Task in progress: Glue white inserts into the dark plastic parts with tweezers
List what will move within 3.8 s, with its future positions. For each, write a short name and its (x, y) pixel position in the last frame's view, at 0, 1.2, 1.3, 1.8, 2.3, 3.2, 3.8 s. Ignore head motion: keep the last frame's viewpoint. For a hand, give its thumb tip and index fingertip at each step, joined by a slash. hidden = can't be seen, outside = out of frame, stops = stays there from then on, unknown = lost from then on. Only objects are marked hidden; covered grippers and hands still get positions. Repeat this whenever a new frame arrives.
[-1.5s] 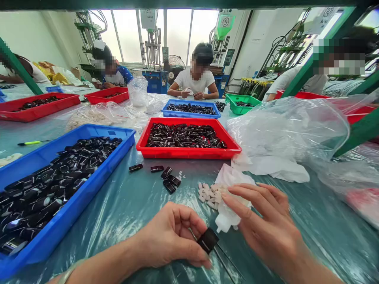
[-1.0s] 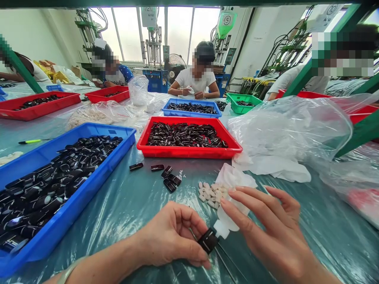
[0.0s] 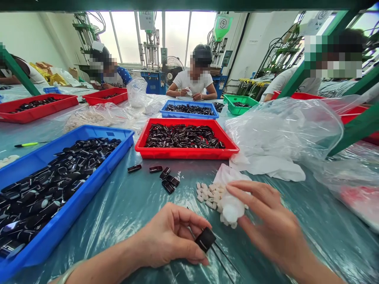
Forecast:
translucent glue squeeze bottle: (233, 207) (279, 199) stops
dark plastic part: (205, 240) (195, 226) (195, 226) (196, 225) (196, 233) stops
small white oval insert: hidden hidden hidden (219, 219) (204, 220) (194, 228) (193, 229)
left hand: (210, 262)/(212, 231) (206, 227)/(201, 224) (205, 222)/(201, 223) (202, 236)/(201, 228) (198, 245)/(202, 238) (195, 242)/(207, 238) (194, 242)/(205, 239)
right hand: (243, 200)/(226, 190) (233, 224)/(226, 225) (233, 223)/(231, 230) (218, 212)/(217, 215) (207, 224)/(199, 223) (204, 235)/(187, 232) (204, 235)/(187, 233)

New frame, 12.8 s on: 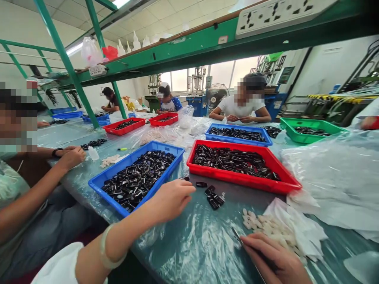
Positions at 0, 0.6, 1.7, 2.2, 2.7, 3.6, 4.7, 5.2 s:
translucent glue squeeze bottle: (364, 266) (364, 266) (364, 266) (374, 261) (277, 225) (269, 228) (274, 235) (273, 236)
dark plastic part: (213, 203) (224, 198) (245, 231) (249, 236) (251, 242) (251, 245) stops
left hand: (189, 195)/(194, 195) (224, 204)/(225, 205) (251, 229)/(246, 241) (256, 235)/(251, 246) (260, 255)/(258, 260) (258, 258)/(260, 264) (259, 257)/(259, 264) (258, 261)/(257, 266)
right hand: (248, 247)/(239, 242) (255, 239)/(244, 238) outside (343, 253)/(346, 244) (294, 227)/(268, 206) (287, 228)/(258, 214) (296, 233)/(263, 221) (294, 243)/(263, 226)

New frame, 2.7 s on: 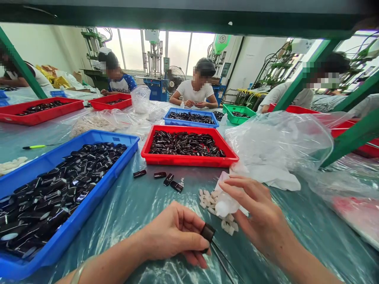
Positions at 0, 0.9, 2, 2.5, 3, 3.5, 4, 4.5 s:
translucent glue squeeze bottle: (227, 204) (222, 211) (226, 216) stops
dark plastic part: (207, 236) (207, 237) (207, 239) (207, 241) (208, 243) stops
left hand: (215, 246)/(214, 248) (214, 248)/(215, 251) (214, 248)/(214, 253) (213, 250)/(212, 255) (212, 253)/(214, 257) (214, 256)/(213, 258) (213, 256)/(214, 258) (215, 258)/(212, 261)
right hand: (239, 199)/(220, 186) (235, 204)/(212, 198) (241, 207)/(216, 204) (241, 218)/(216, 208) (234, 213)/(214, 206) (236, 207)/(216, 205) (240, 209)/(219, 207) (236, 209)/(216, 207)

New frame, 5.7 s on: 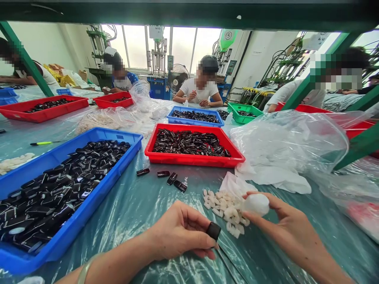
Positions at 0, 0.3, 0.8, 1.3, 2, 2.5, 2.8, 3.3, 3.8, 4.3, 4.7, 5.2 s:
translucent glue squeeze bottle: (255, 205) (282, 213) stops
dark plastic part: (213, 232) (212, 235) (211, 239) (210, 233) (214, 236) (215, 236) (213, 236) (212, 239) (212, 239) (211, 242) (209, 242) (208, 236)
small white oval insert: hidden hidden hidden hidden (228, 223) (218, 228) (216, 228) (215, 231) (213, 232) (214, 236) (212, 237) (211, 231)
left hand: (224, 246)/(221, 241) (219, 253)/(222, 238) (217, 253)/(221, 241) (215, 247)/(218, 242) (218, 247)/(221, 246) (219, 249)/(223, 248) (219, 249)/(220, 252) (216, 252)/(213, 256) (214, 250)/(211, 256) (216, 258)/(208, 254) (213, 257)/(209, 254) (209, 250)/(206, 250)
right hand: (246, 208)/(246, 197) (268, 212)/(266, 207) (267, 230)/(260, 227) (232, 223)/(230, 234) (224, 226)/(225, 225) (224, 234)/(220, 233) (221, 235)/(213, 232) (221, 237)/(212, 243) (218, 237)/(208, 238) (211, 212)/(204, 218) (181, 190)/(182, 195) (208, 204)/(207, 211)

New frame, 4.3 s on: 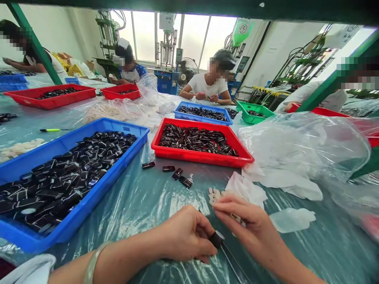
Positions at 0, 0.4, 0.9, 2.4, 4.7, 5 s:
dark plastic part: (216, 240) (214, 240) (213, 234) (213, 231) hidden hidden
small white oval insert: (220, 234) (217, 235) (217, 229) (216, 224) hidden hidden
left hand: (221, 256)/(213, 252) (218, 255)/(214, 251) (214, 247)/(210, 247) (214, 241)/(215, 244) (145, 145)/(140, 136) (155, 162)/(153, 159)
right hand: (218, 210)/(210, 215) (186, 186)/(187, 191) (214, 202)/(213, 209) (221, 231)/(211, 224) unknown

